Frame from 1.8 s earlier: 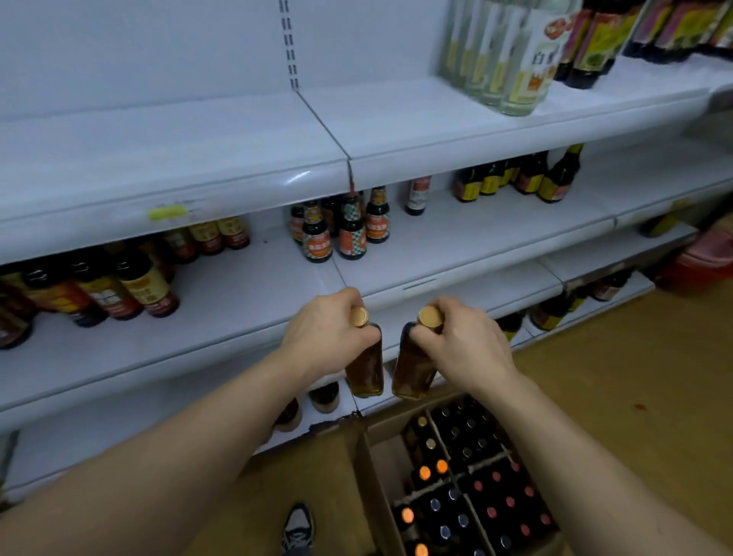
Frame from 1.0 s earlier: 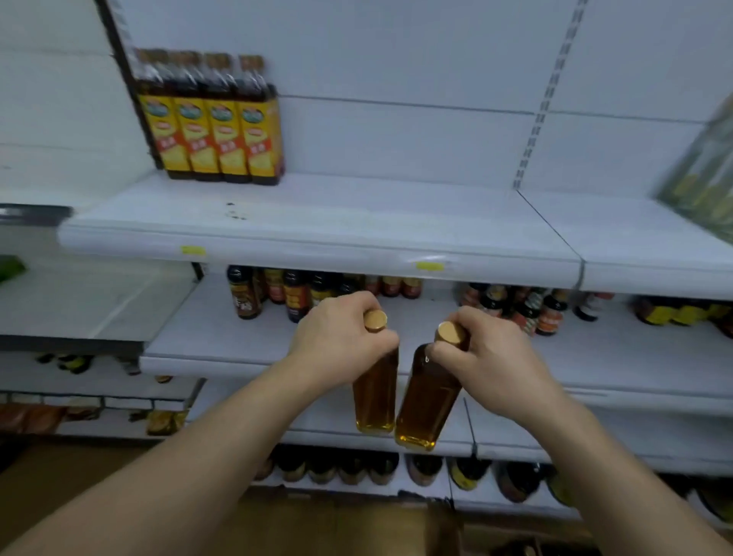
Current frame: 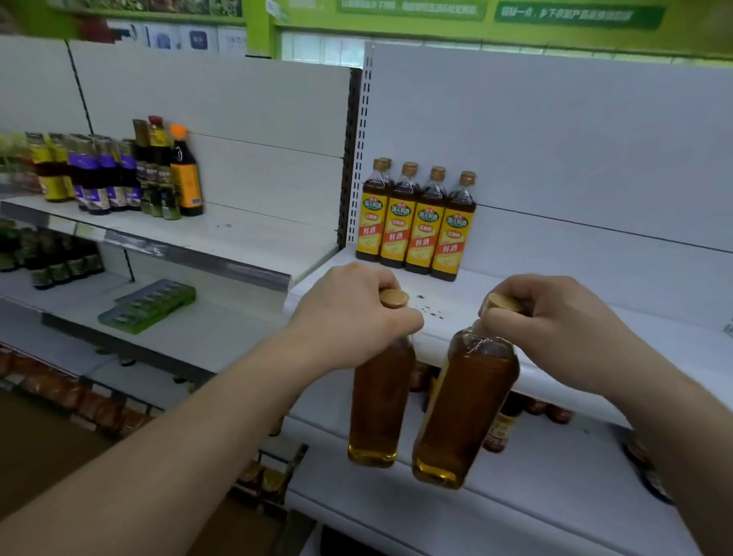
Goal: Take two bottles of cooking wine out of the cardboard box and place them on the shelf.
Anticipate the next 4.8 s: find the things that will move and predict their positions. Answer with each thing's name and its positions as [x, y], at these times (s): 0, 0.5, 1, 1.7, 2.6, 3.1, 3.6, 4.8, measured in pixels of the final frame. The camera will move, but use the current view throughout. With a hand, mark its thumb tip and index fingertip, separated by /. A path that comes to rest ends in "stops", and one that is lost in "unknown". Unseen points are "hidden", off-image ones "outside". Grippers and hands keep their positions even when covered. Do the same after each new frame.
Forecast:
cooking wine bottle with gold cap: [381, 390] [377, 297] [362, 239] [352, 224] [360, 233] [364, 240] [360, 224] [359, 230]
cooking wine bottle with gold cap: [467, 399] [444, 301] [423, 243] [401, 238] [407, 244] [413, 253] [419, 240] [417, 246]
left hand: [416, 317]/[401, 313] [405, 233]/[387, 237] [385, 179]/[374, 186] [379, 181]/[362, 183] [368, 226]/[368, 210] [357, 262]/[368, 240] [369, 244]/[353, 229] [356, 248]/[371, 231]
right hand: [483, 319]/[496, 332] [453, 231]/[471, 240] [431, 184]/[434, 196] [408, 188]/[423, 196] [394, 251]/[413, 235] [393, 285]/[398, 272] [392, 266]/[419, 263] [405, 276]/[407, 258]

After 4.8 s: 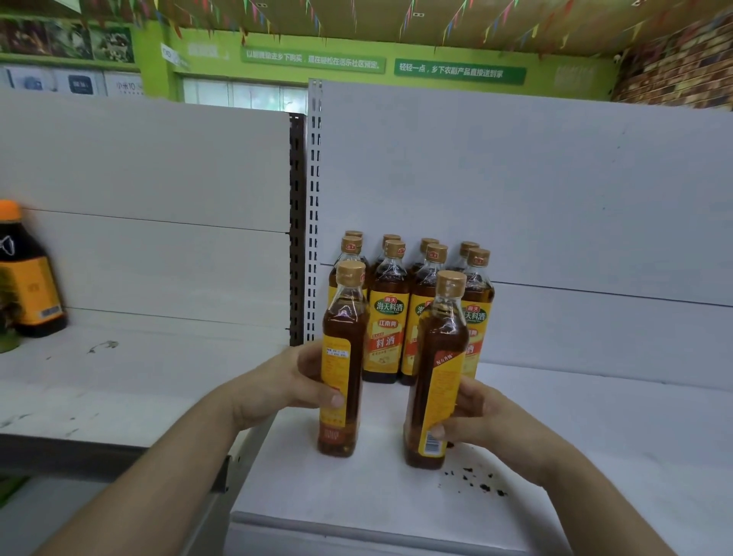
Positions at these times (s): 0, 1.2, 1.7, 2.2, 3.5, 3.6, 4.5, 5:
cooking wine bottle with gold cap: [342, 365] [348, 370] [352, 361] [350, 353] [345, 327] stops
cooking wine bottle with gold cap: [438, 374] [434, 376] [415, 366] [399, 355] [391, 332] stops
left hand: [347, 405]/[361, 359] [360, 422]/[336, 384] [355, 409]/[331, 380] [351, 395]/[331, 369] [345, 363]/[334, 347] [344, 362]/[333, 348] [322, 370]/[314, 366] [449, 456]/[440, 432]
right hand: [434, 438]/[423, 392] [422, 434]/[439, 400] [404, 417]/[421, 388] [391, 401]/[404, 376] [384, 370]/[391, 353] [385, 369]/[391, 353] [397, 392]/[412, 376] [553, 464]/[547, 450]

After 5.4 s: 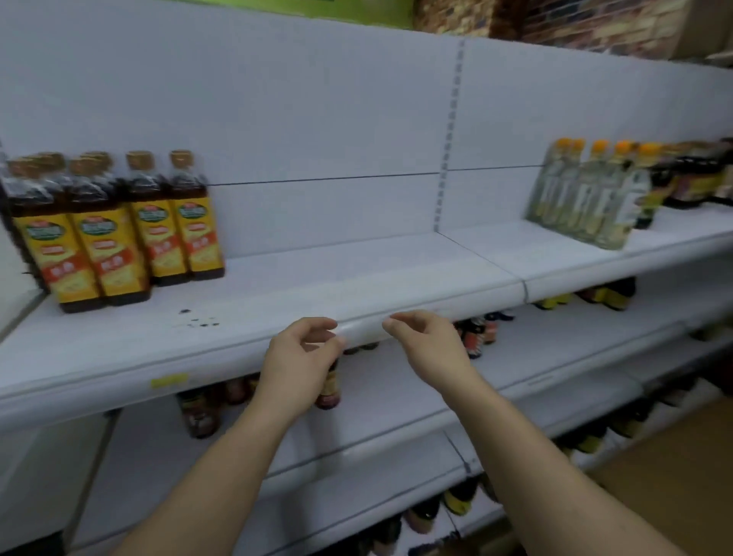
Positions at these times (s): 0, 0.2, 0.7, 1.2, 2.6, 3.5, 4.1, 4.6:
cooking wine bottle with gold cap: hidden hidden [588, 469] hidden [537, 554] outside [539, 552] [547, 538]
cooking wine bottle with gold cap: hidden hidden outside outside outside outside outside [580, 546]
left hand: [341, 336]/[338, 325] [433, 345]/[429, 336] [571, 358]/[568, 351] [615, 434]/[614, 427] [549, 546]/[549, 539] [541, 554]/[541, 545] [551, 542]/[551, 533] [560, 531]/[558, 521]
right hand: [386, 318]/[387, 319] [479, 329]/[476, 333] [639, 360]/[632, 367] [694, 471]/[694, 478] outside outside outside outside

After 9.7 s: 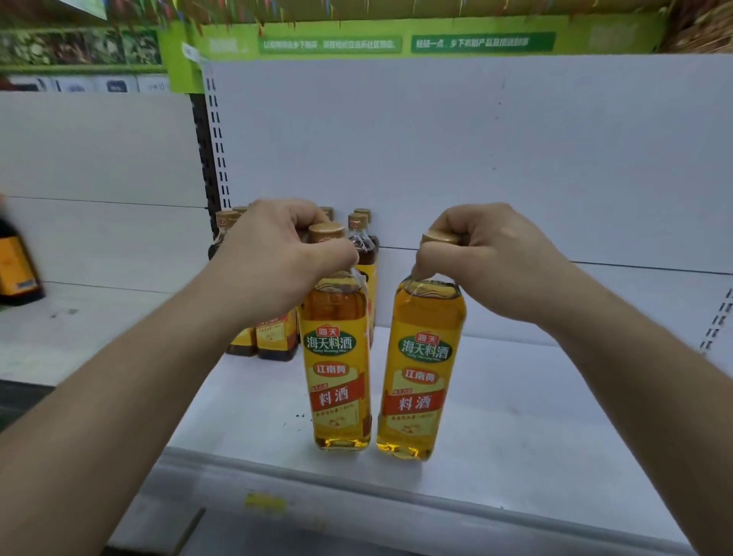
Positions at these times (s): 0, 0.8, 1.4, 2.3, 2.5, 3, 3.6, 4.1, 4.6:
cooking wine bottle with gold cap: [336, 350] [310, 315] [307, 308] [313, 300] [313, 299] [313, 299] [310, 291] stops
cooking wine bottle with gold cap: [421, 358] [358, 324] [353, 314] [350, 303] [351, 301] [352, 301] [347, 296] stops
left hand: [352, 246]/[336, 257] [323, 238]/[312, 242] [321, 237]/[312, 236] [329, 228]/[310, 219] [331, 228]/[310, 219] [327, 226]/[315, 209] [293, 268]/[286, 256] [268, 310]/[274, 306] [344, 458]/[344, 445]
right hand: [413, 256]/[424, 262] [350, 245]/[357, 247] [341, 241]/[348, 241] [337, 238]/[355, 222] [338, 238]/[357, 221] [340, 236]/[358, 220] [338, 273]/[366, 268] [313, 321]/[328, 324] [465, 527]/[481, 516]

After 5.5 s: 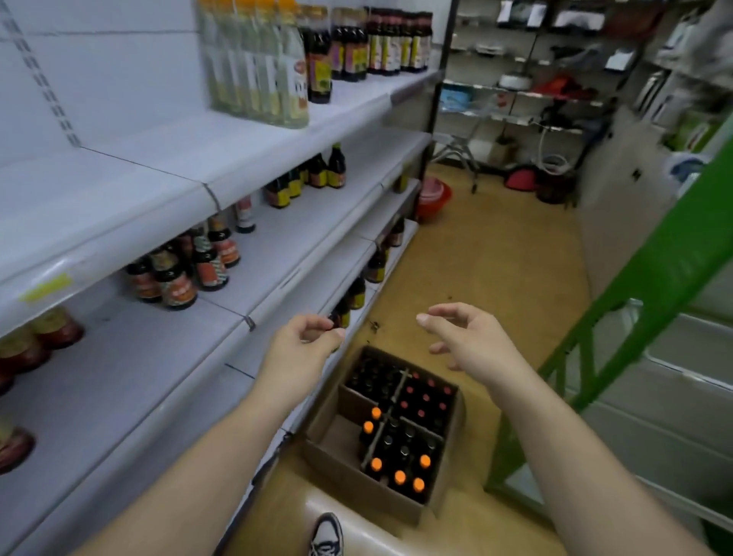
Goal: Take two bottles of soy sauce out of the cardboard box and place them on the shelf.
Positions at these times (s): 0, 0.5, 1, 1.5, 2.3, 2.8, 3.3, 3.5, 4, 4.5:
soy sauce bottle with orange cap: [368, 428] [368, 428] [368, 428] [368, 428] [371, 428] [371, 430] [371, 428] [371, 426] [373, 417] [377, 393]
soy sauce bottle with orange cap: [376, 414] [376, 414] [376, 414] [376, 414] [375, 415] [375, 417] [378, 408] [379, 405] [381, 394] [387, 370]
left hand: [342, 325]/[334, 326] [351, 332]/[345, 331] [360, 345]/[355, 344] [368, 371]/[362, 374] [375, 429]/[364, 422] [371, 430]/[363, 423] [372, 428]/[366, 423] [373, 427]/[368, 422] [376, 418]/[370, 413] [382, 394]/[376, 391]
right hand: [420, 308]/[424, 310] [404, 337]/[410, 339] [399, 339]/[403, 340] [393, 351]/[392, 349] [378, 420]/[370, 412] [376, 422]/[372, 414] [377, 412]/[373, 404] [378, 409]/[374, 401] [381, 398]/[376, 391] [386, 378]/[383, 370]

